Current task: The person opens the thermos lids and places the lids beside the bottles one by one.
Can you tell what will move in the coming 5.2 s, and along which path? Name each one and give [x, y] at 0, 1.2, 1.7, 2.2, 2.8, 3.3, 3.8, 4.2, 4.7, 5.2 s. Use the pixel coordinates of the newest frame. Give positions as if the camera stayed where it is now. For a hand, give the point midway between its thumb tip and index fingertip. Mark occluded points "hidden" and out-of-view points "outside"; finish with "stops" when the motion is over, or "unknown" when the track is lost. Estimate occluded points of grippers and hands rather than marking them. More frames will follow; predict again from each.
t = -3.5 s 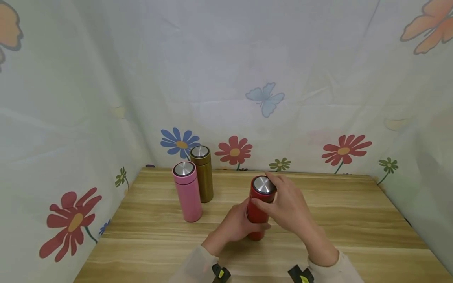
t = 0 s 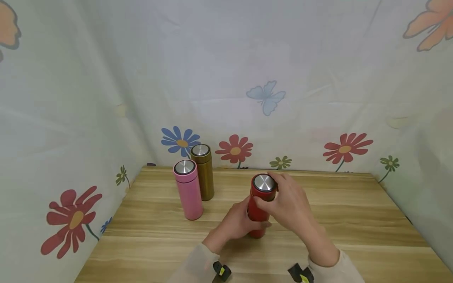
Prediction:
red thermos lid with steel top: [263, 186] [265, 184] [269, 181] [279, 182] [285, 188] [284, 198] [283, 204] [281, 208] [280, 212] [279, 214]
right hand: [256, 185] [258, 180] [262, 180] [270, 179] [275, 186] [275, 197] [274, 203] [273, 207] [270, 209] [270, 213]

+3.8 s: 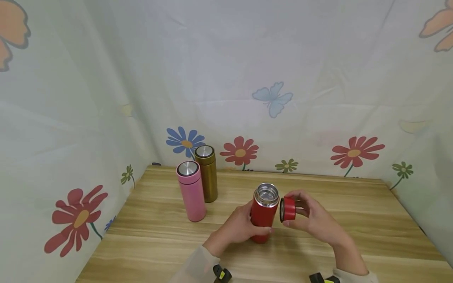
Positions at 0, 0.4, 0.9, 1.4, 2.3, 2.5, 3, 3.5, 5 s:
red thermos bottle: [263, 215] [263, 215] [263, 214] [263, 214] [263, 215] [264, 214] [264, 215] [263, 215] [262, 193]
red thermos lid with steel top: [287, 209] [286, 214] [284, 217] [283, 220] [286, 220] [287, 219] [288, 220] [289, 222] [287, 209]
left hand: [265, 213] [265, 213] [264, 213] [264, 215] [264, 216] [264, 217] [264, 216] [264, 216] [259, 196]
right hand: [278, 208] [276, 212] [274, 214] [273, 217] [276, 217] [276, 218] [278, 219] [278, 221] [277, 208]

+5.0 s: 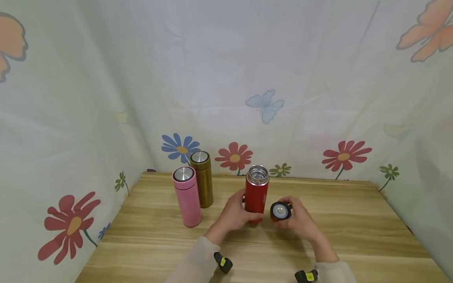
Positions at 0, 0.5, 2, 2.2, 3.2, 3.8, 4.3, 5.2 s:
red thermos bottle: [256, 196] [253, 185] [249, 172] stops
red thermos lid with steel top: [280, 211] [277, 200] [268, 187] stops
left hand: [254, 199] [250, 190] [247, 176] [247, 175] [240, 179] [236, 199] [223, 218] [187, 216]
right hand: [271, 210] [269, 199] [263, 185] [263, 186] [269, 189] [260, 195] [244, 209] [214, 215]

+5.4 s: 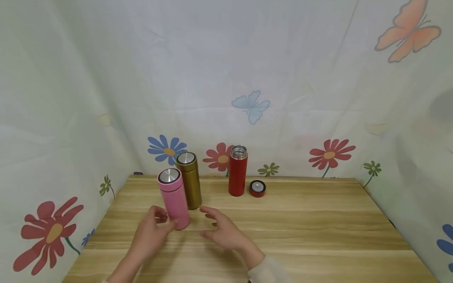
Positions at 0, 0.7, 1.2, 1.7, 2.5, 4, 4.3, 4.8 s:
pink thermos bottle: [176, 205] [175, 205] [175, 205] [175, 206] [193, 210] [227, 210] [233, 210] [240, 212]
pink thermos lid with steel top: [169, 178] [169, 178] [169, 178] [170, 180] [190, 183] [226, 183] [234, 185] [241, 187]
left hand: [170, 214] [173, 201] [175, 201] [176, 201] [193, 205] [225, 204] [231, 205] [236, 208]
right hand: [196, 216] [188, 214] [185, 216] [185, 214] [198, 213] [228, 213] [233, 215] [238, 217]

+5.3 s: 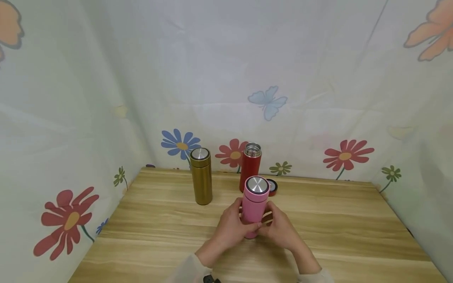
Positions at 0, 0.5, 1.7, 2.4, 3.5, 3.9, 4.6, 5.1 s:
right hand: [250, 218] [249, 218] [247, 219] [252, 213] [246, 185] stops

